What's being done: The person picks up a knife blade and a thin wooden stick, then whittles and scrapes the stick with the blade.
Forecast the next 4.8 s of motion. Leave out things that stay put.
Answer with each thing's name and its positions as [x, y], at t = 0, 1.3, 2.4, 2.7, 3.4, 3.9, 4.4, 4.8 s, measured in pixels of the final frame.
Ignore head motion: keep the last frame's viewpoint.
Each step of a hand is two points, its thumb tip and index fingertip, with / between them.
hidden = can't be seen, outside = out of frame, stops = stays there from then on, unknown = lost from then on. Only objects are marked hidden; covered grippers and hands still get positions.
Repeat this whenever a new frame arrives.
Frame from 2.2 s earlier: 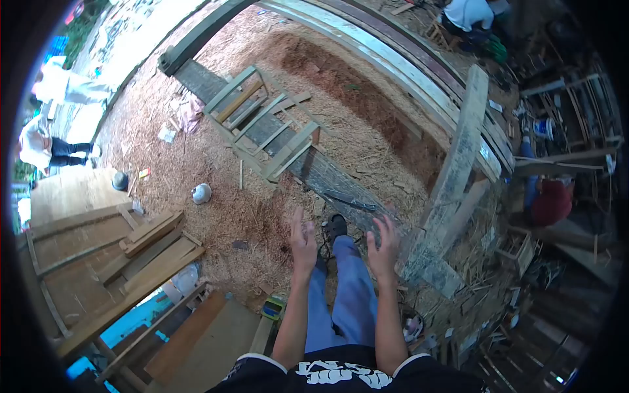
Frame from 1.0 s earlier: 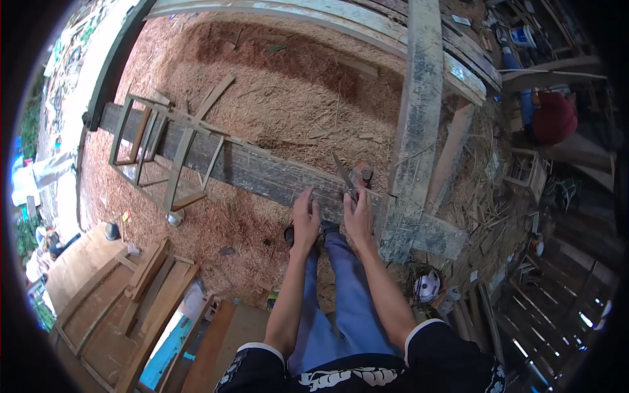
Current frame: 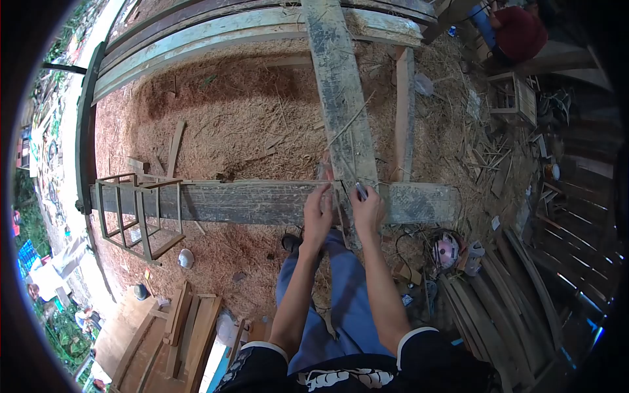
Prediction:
steel knife with dark handle: [354, 177] [139, 376] [68, 275] [80, 260] [126, 241] [128, 240] [124, 240] [95, 237]
thin wooden stick: [350, 123] hidden [74, 243] [87, 229] [135, 227] [138, 226] [134, 226] [106, 221]
left hand: [329, 196]/[328, 185] [149, 392]/[140, 375] [95, 301]/[93, 289] [103, 280]/[101, 265] [137, 255]/[129, 255] [136, 261]/[124, 256] [138, 257]/[131, 252] [103, 272]/[107, 265]
right hand: [357, 188]/[362, 193] [139, 392]/[140, 383] [71, 294]/[71, 288] [77, 273]/[77, 266] [126, 245]/[126, 236] [130, 245]/[127, 236] [126, 248]/[125, 239] [96, 252]/[96, 241]

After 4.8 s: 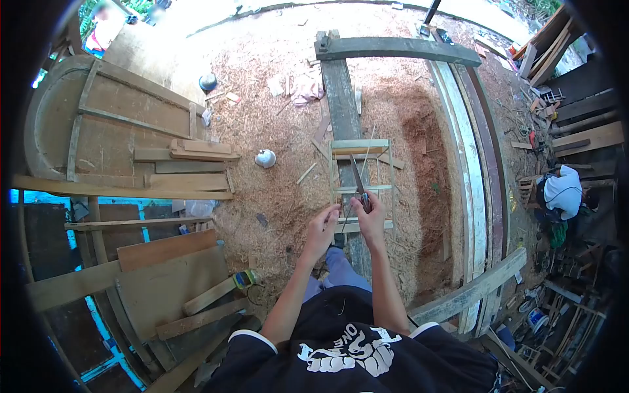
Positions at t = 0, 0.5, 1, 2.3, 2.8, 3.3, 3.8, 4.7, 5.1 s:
steel knife with dark handle: [359, 184] [374, 216] [313, 252] [326, 309] [325, 319] [368, 311] [407, 283] [345, 332] [364, 307]
thin wooden stick: [362, 175] [376, 162] [362, 177] [285, 304] [306, 309] [363, 314] [352, 295] [344, 311] [340, 317]
left hand: [336, 214]/[337, 207] [344, 227]/[352, 214] [320, 246]/[327, 230] [268, 336]/[278, 330] [292, 330]/[306, 319] [344, 330]/[355, 318] [340, 317]/[346, 298] [341, 330]/[352, 316] [327, 333]/[337, 316]
right hand: [353, 200]/[359, 192] [370, 216]/[371, 204] [327, 264]/[335, 241] [334, 320]/[355, 317] [330, 334]/[353, 327] [380, 318]/[393, 311] [406, 299]/[398, 294] [353, 341]/[365, 328] [367, 315]/[380, 307]

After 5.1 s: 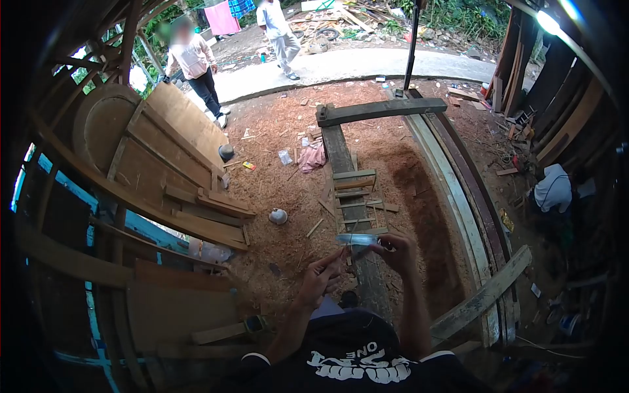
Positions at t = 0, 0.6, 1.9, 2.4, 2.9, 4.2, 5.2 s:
steel knife with dark handle: [364, 241] [380, 234] [353, 252] [351, 260] [361, 237] [336, 253] [383, 220]
thin wooden stick: [346, 246] [358, 252] hidden hidden [347, 233] hidden [350, 240]
left hand: [337, 262]/[343, 249] [346, 270]/[354, 259] [348, 258]/[355, 245] [345, 263]/[353, 252] [340, 248]/[345, 236] [342, 254]/[346, 239] [332, 258]/[341, 245]
right hand: [368, 248]/[377, 240] [386, 244]/[396, 237] [361, 260]/[366, 259] [362, 263]/[371, 255] [370, 246]/[373, 243] [346, 259]/[352, 255] [386, 228]/[395, 225]

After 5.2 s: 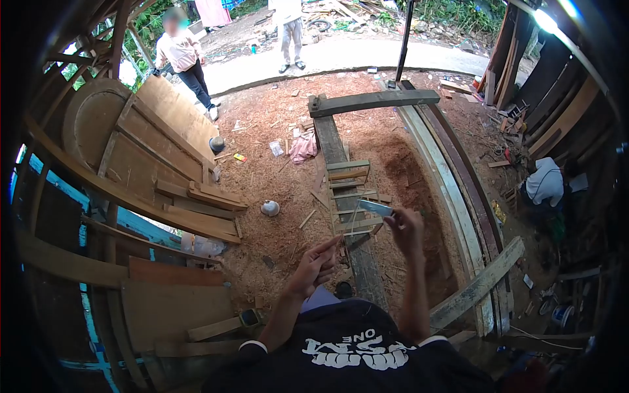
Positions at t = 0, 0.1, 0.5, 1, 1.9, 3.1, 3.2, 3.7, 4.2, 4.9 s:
steel knife with dark handle: [380, 210] [375, 211] [353, 232] [338, 241] [434, 213] [385, 256] [382, 255] [427, 232] [382, 252] [409, 260]
thin wooden stick: [349, 231] [347, 235] [350, 230] [347, 230] [375, 242] [395, 248] [392, 247] [377, 246] [390, 244] [404, 251]
left hand: [331, 249]/[339, 236] [331, 250]/[339, 239] [336, 247]/[344, 241] [335, 250]/[339, 250] [357, 260]/[364, 251] [388, 256]/[395, 246] [382, 256]/[389, 245] [370, 253]/[375, 243] [386, 251]/[392, 243] [394, 261]/[402, 248]
right hand: [384, 218]/[393, 215] [383, 218]/[394, 216] [361, 241]/[371, 235] [347, 251]/[357, 241] [433, 226]/[440, 227] [389, 265]/[400, 256] [387, 264]/[399, 255] [430, 243]/[437, 242] [387, 262]/[396, 257] [410, 269]/[422, 263]

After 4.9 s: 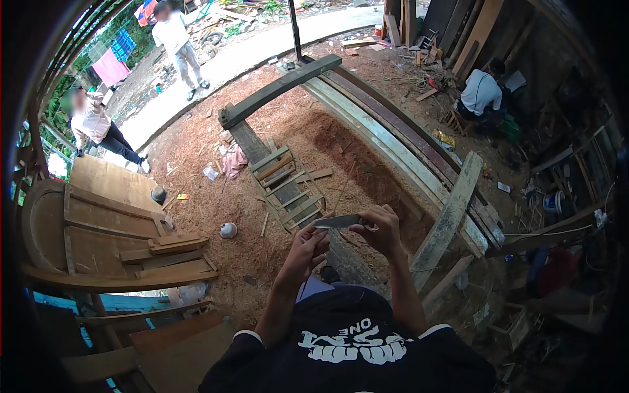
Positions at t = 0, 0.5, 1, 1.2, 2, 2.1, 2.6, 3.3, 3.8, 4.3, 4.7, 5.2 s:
steel knife with dark handle: [344, 222] [374, 190] [318, 237] [372, 166] [337, 204] [333, 211] [329, 209] [325, 219] [298, 234] [304, 220] [295, 240] [304, 214]
thin wooden stick: [332, 216] [329, 219] [322, 216] [325, 215] [296, 216] [290, 215] [281, 168] [300, 190] [313, 189] [305, 194] [310, 200] [293, 210]
left hand: [325, 230]/[330, 215] [319, 233]/[327, 220] [318, 226]/[323, 213] [313, 238]/[320, 223] [297, 229]/[303, 217] [296, 227]/[302, 215] [302, 209]/[306, 200] [298, 213]/[298, 201] [297, 231]/[303, 218] [295, 231]/[300, 219] [296, 238]/[302, 221] [284, 237]/[291, 218]
right hand: [349, 231]/[360, 220] [376, 198]/[385, 196] [329, 240]/[340, 234] [374, 181]/[380, 183] [342, 212]/[346, 205] [339, 216]/[344, 209] [321, 228]/[320, 233] [322, 216]/[320, 220] [306, 238]/[317, 221] [314, 227]/[327, 219] [304, 243]/[319, 230] [312, 217]/[329, 207]

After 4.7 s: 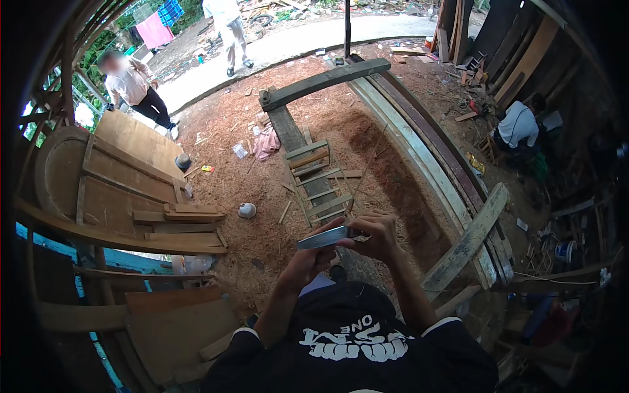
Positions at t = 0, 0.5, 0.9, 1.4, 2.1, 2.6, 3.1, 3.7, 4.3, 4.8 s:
steel knife with dark handle: [328, 238] [342, 214] [347, 209] [333, 223] [341, 215] [405, 173] [360, 209] [346, 219] [316, 184] [315, 171]
thin wooden stick: [351, 201] [332, 208] [331, 209] [337, 226] [331, 237] [334, 234] [330, 241] [323, 226] [304, 184] [308, 178]
left hand: [330, 237]/[338, 220] [318, 233]/[328, 216] [318, 232]/[324, 214] [331, 238]/[341, 228] [332, 226]/[342, 223] [322, 249]/[331, 236] [330, 234]/[336, 215] [318, 206]/[320, 204] [299, 176]/[302, 176] [298, 191]/[290, 183]
right hand: [337, 243]/[354, 233] [349, 219]/[368, 212] [349, 218]/[370, 215] [339, 232]/[359, 223] [344, 225]/[362, 219] [402, 184]/[414, 188] [365, 219]/[369, 221] [335, 240]/[336, 238] [310, 196]/[311, 197] [309, 182]/[311, 184]

